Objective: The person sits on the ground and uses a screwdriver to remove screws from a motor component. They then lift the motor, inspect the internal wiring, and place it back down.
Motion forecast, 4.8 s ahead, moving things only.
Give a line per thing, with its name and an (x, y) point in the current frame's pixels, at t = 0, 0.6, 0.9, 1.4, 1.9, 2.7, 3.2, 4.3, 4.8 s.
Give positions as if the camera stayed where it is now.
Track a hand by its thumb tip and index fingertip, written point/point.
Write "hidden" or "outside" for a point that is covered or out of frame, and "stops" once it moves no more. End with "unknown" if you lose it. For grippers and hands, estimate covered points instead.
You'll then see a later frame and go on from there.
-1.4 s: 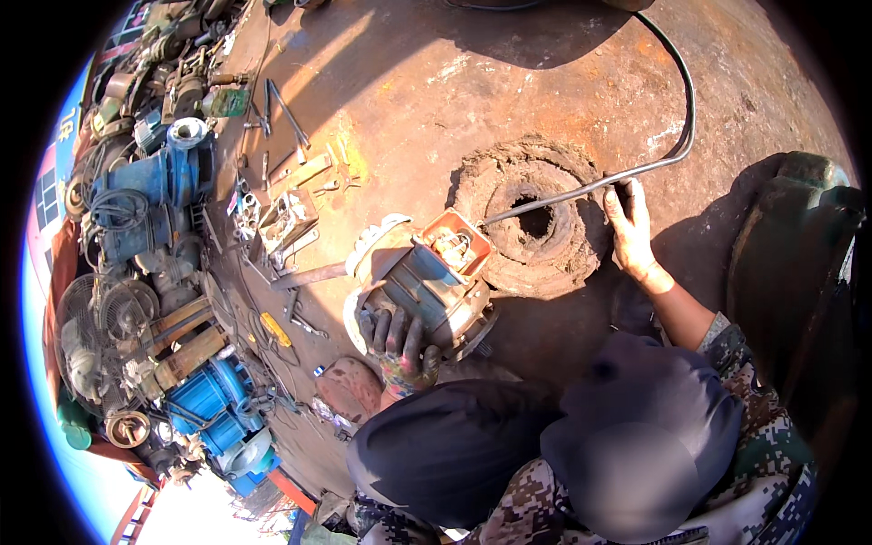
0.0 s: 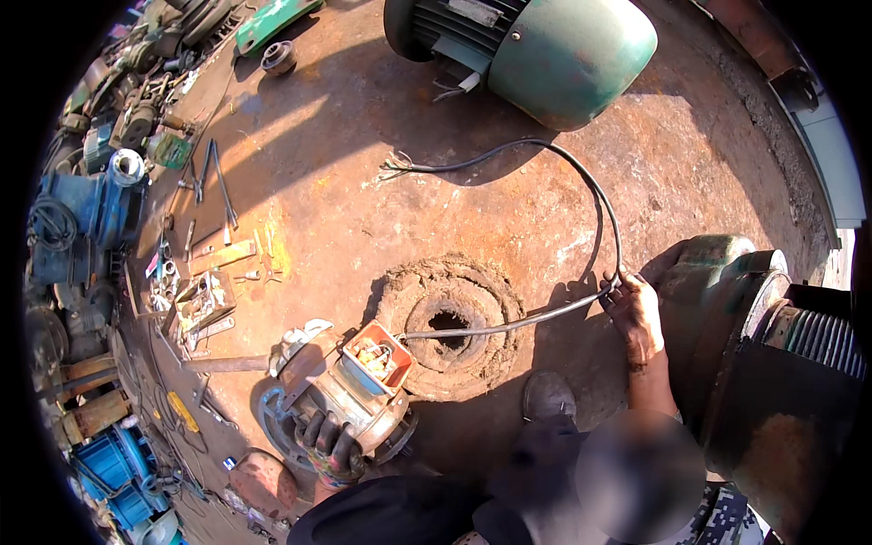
black power cable: (616, 272) (664, 181) (640, 190) (744, 206) (606, 290) (594, 299) (478, 155) (475, 191) (485, 203)
left hand: (355, 442)/(353, 431) (365, 436)/(361, 425) (367, 436)/(365, 423) (366, 437)/(363, 424) (362, 437)/(360, 425) (360, 437)/(358, 426) (362, 440)/(358, 429) (363, 459)/(358, 447) (362, 464)/(353, 451)
right hand: (623, 265)/(619, 263) (658, 142)/(641, 129) (650, 181)/(633, 170) (812, 193)/(776, 136) (619, 284)/(615, 290) (563, 135)/(565, 120) (720, 166)/(719, 166) (418, 323)/(409, 321) (423, 325)/(416, 320)

